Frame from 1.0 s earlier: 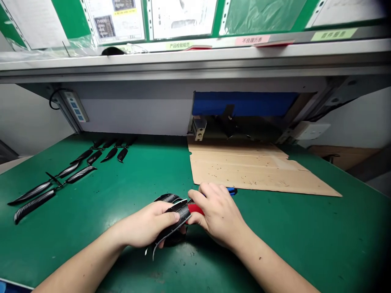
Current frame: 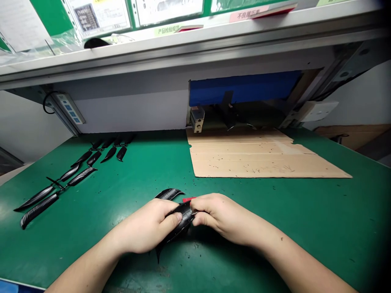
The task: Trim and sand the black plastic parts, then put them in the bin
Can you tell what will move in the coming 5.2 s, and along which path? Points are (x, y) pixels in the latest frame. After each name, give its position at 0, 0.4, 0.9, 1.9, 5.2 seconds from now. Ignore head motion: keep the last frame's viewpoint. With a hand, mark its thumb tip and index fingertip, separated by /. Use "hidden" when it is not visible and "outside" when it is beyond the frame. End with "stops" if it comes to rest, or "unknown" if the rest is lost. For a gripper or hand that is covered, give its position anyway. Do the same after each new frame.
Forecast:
pair of long curved black plastic parts: (177, 223) (173, 212) (173, 213) (175, 213) hidden
blue utility knife: (223, 188) (223, 188) (227, 190) (218, 189) outside
left hand: (183, 214)/(177, 228) (174, 192)/(179, 194) (175, 192)/(178, 196) (179, 195)/(182, 193) (192, 224)/(182, 195)
right hand: (189, 212)/(202, 222) (183, 208)/(192, 197) (182, 203)/(196, 200) (199, 185)/(207, 192) outside/(344, 270)

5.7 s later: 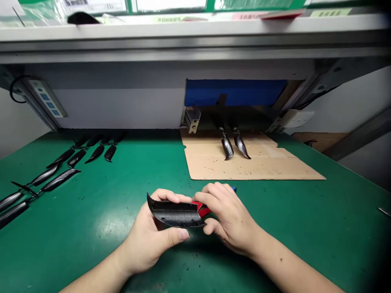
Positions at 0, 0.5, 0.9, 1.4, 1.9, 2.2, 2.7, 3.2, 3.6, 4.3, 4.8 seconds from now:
curved black plastic part: (175, 214) (180, 218) (180, 215) (183, 221) (179, 215) (151, 196) (160, 194) (166, 203) (151, 204) (151, 216) (156, 211)
curved black plastic part: hidden (177, 199) (177, 199) (177, 199) (177, 199) (177, 199) (171, 207) (188, 205) (181, 204) (182, 213) (183, 208)
blue utility knife: (225, 194) (234, 198) hidden hidden hidden (235, 198) (208, 208) (204, 216) (216, 214) (240, 211) (237, 215)
left hand: (188, 232)/(177, 203) (191, 233)/(182, 210) (189, 232)/(179, 207) (191, 237)/(177, 211) (186, 229)/(175, 202) (154, 187)/(155, 184) (167, 201)/(165, 196) (186, 211)/(183, 203) (177, 208)/(167, 186) (175, 217)/(165, 195) (174, 208)/(165, 186)
right hand: (208, 228)/(194, 202) (200, 226)/(203, 216) (211, 226)/(202, 218) (217, 230)/(202, 223) (226, 223)/(218, 232) (248, 181)/(224, 192) (194, 211)/(202, 212) (191, 213)/(200, 224) (204, 235)/(194, 203) (204, 234)/(204, 220) (213, 230)/(200, 213)

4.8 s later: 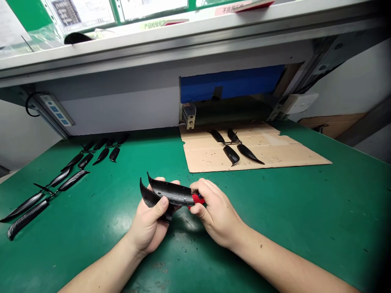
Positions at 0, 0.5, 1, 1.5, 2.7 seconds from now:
curved black plastic part: (152, 199) (150, 199) (160, 199) (150, 191) (153, 201)
curved black plastic part: (171, 193) (171, 194) (178, 180) (159, 202) (158, 212)
blue utility knife: (223, 198) (220, 201) (216, 205) (209, 210) (205, 219)
left hand: (166, 195)/(160, 178) (165, 194)/(160, 180) (159, 185)/(164, 175) (152, 185)/(157, 188) (154, 194)/(157, 196)
right hand: (196, 209)/(192, 199) (198, 207)/(202, 215) (190, 201)/(194, 203) (186, 206)/(192, 205) (195, 212)/(188, 221)

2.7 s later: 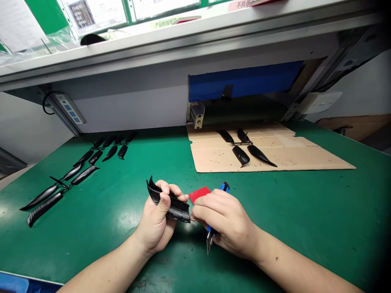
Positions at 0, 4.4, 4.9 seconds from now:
blue utility knife: (215, 218) hidden (320, 187)

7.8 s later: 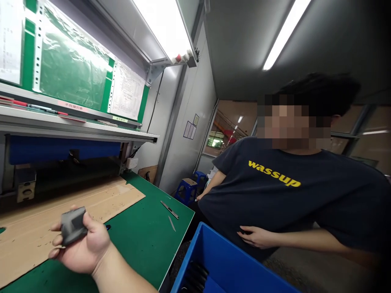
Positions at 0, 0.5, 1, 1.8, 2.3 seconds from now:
red sanding pad: (73, 226) (13, 276) outside outside outside
right hand: (75, 213)/(51, 234) outside/(5, 264) outside outside outside

